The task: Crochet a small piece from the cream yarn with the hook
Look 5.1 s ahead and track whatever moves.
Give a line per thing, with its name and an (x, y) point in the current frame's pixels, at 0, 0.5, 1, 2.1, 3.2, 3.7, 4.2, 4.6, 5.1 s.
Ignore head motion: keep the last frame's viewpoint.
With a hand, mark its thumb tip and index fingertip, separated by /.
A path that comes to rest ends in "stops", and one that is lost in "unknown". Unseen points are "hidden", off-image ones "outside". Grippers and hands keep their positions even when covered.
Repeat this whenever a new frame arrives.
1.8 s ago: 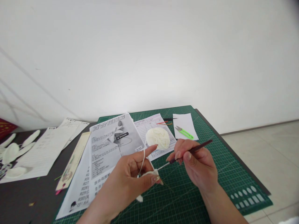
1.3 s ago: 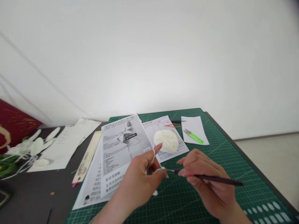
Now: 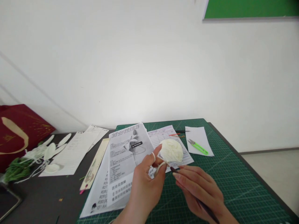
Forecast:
dark-handled crochet hook: (192, 189) (198, 184) (188, 191) (192, 159) (188, 162) (193, 185) (195, 180) (194, 174) (197, 170)
small cream crochet piece: (162, 165) (166, 165) (165, 164) (170, 171) (171, 168) (168, 165) (167, 167) (167, 169) (165, 170)
left hand: (165, 162)/(162, 146) (171, 164)/(164, 146) (167, 164)/(164, 147) (174, 171)/(173, 157) (177, 167)/(168, 149) (172, 163)/(165, 149) (174, 170)/(169, 149) (175, 172)/(169, 148) (174, 173)/(169, 149)
right hand: (182, 185)/(176, 178) (186, 178)/(180, 175) (183, 192)/(175, 183) (192, 154)/(186, 157) (187, 160)/(184, 158) (181, 180)/(175, 174) (184, 177)/(181, 175) (188, 174)/(185, 171) (194, 171)/(191, 167)

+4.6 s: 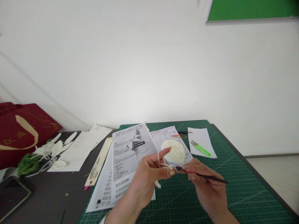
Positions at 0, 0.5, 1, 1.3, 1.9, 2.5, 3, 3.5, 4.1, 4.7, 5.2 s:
dark-handled crochet hook: (195, 174) (198, 170) (200, 168) (203, 171) (209, 180) (206, 176) (209, 180) (207, 176) (188, 162) (183, 163) (182, 162)
small cream crochet piece: (168, 168) (166, 169) (166, 172) (167, 175) (168, 178) (169, 179) (168, 180) (169, 183) (171, 173) (174, 168) (172, 167)
left hand: (177, 171)/(171, 148) (175, 172)/(171, 149) (175, 175)/(172, 153) (174, 184)/(175, 159) (173, 188)/(177, 161) (174, 189)/(176, 161) (172, 190)/(178, 162) (176, 193)/(177, 169) (179, 177)/(181, 165) (183, 172)/(182, 160) (178, 171)/(179, 156)
right hand: (190, 174)/(187, 171) (195, 171)/(193, 167) (201, 170)/(197, 168) (204, 172)/(200, 171) (207, 184)/(200, 186) (205, 179)/(201, 177) (206, 185)/(201, 187) (209, 178)/(204, 179) (191, 157)/(187, 159) (185, 160)/(182, 158) (183, 160)/(180, 159)

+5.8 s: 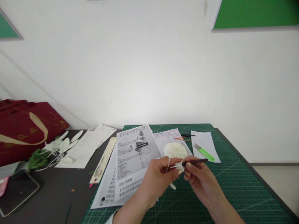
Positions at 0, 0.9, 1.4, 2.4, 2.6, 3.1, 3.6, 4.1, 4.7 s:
dark-handled crochet hook: (191, 163) (194, 162) (193, 162) (200, 196) (202, 194) (197, 170) (204, 171) (206, 172) (202, 169)
small cream crochet piece: (179, 168) (176, 168) (178, 170) (177, 173) (178, 173) (178, 177) (178, 186) stops
left hand: (184, 172)/(184, 161) (181, 174)/(179, 158) (183, 177)/(181, 159) (185, 174)/(174, 146) (183, 174)/(174, 147) (183, 184)/(183, 157) (184, 192)/(187, 164) (181, 194)/(187, 165) (180, 196)/(187, 165)
right hand: (186, 166)/(185, 161) (190, 162)/(187, 159) (190, 161)/(187, 160) (189, 187)/(187, 181) (191, 188)/(189, 183) (200, 171)/(195, 169) (208, 170)/(202, 173) (209, 168)/(202, 172) (203, 164)/(198, 170)

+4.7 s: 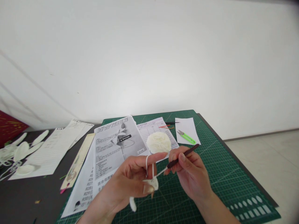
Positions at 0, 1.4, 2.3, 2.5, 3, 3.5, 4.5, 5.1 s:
dark-handled crochet hook: (178, 159) (166, 190) (169, 186) (184, 190) (179, 152) (177, 153) (182, 164) (186, 167)
small cream crochet piece: (152, 184) (153, 163) (152, 158) (150, 160) (156, 167) (157, 159) (150, 169) (148, 177)
left hand: (154, 192)/(164, 157) (154, 165)/(148, 171) (152, 160)/(152, 161) (154, 163)/(147, 168) (158, 171)/(151, 174) (158, 161)/(155, 142) (149, 178)/(156, 147) (142, 187)/(157, 155)
right hand: (180, 153)/(175, 160) (160, 189)/(154, 184) (165, 187)/(156, 181) (175, 185)/(166, 180) (179, 148)/(175, 152) (171, 152)/(168, 150) (178, 167)/(175, 164) (184, 171)/(180, 172)

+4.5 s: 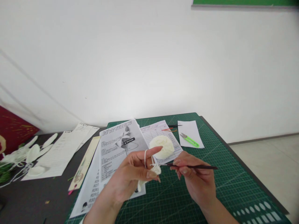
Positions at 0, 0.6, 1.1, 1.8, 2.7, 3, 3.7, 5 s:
dark-handled crochet hook: (186, 166) (190, 168) (191, 170) (187, 168) (174, 155) (175, 155) (182, 180) (188, 165)
small cream crochet piece: (156, 170) (153, 178) (153, 187) (155, 193) (161, 161) (161, 161) (157, 163) (152, 173)
left hand: (155, 178)/(161, 149) (148, 187)/(162, 157) (149, 195)/(165, 165) (153, 200)/(166, 169) (162, 162)/(166, 149) (162, 161)/(157, 143) (162, 163)/(158, 141) (155, 183)/(159, 156)
right hand: (182, 169)/(179, 165) (188, 172)/(184, 173) (191, 175)/(185, 176) (192, 167)/(188, 169) (173, 154)/(168, 153) (173, 153)/(169, 152) (173, 174)/(167, 171) (189, 166)/(185, 168)

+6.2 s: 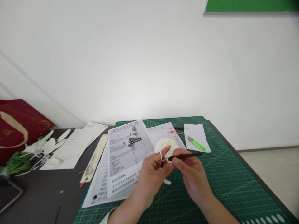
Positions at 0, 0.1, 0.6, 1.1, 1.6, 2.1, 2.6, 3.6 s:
dark-handled crochet hook: (180, 157) (180, 156) (180, 158) (183, 158) (184, 159) (186, 160) (186, 159) (185, 155)
left hand: (176, 163)/(171, 147) (175, 164)/(171, 147) (172, 164)/(173, 150) (174, 168)/(174, 152) (172, 170)/(178, 159) (174, 162)/(173, 149) (173, 158)/(169, 145) (168, 161)/(168, 147)
right hand: (173, 160)/(175, 155) (173, 160)/(174, 154) (170, 164)/(171, 157) (170, 163)/(173, 157) (173, 166)/(176, 158) (171, 160)/(175, 155) (180, 155)/(175, 153) (183, 153)/(179, 151)

